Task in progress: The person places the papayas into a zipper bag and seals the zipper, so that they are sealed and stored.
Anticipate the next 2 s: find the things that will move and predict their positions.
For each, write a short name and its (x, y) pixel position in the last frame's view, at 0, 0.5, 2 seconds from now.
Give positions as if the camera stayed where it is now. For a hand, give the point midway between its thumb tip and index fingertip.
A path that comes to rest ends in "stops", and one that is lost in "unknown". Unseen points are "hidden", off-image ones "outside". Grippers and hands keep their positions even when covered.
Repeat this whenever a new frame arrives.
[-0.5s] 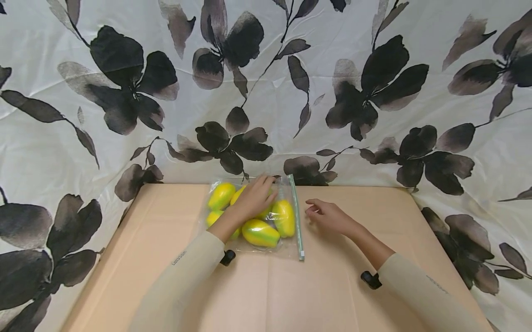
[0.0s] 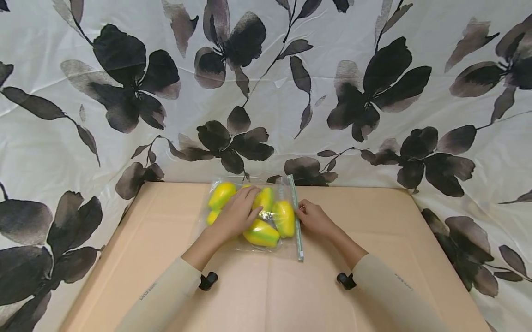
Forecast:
clear zipper bag of yellow papayas: (253, 217) (254, 216) (285, 217)
left hand: (259, 199) (217, 204) (245, 208)
right hand: (294, 211) (295, 212) (329, 209)

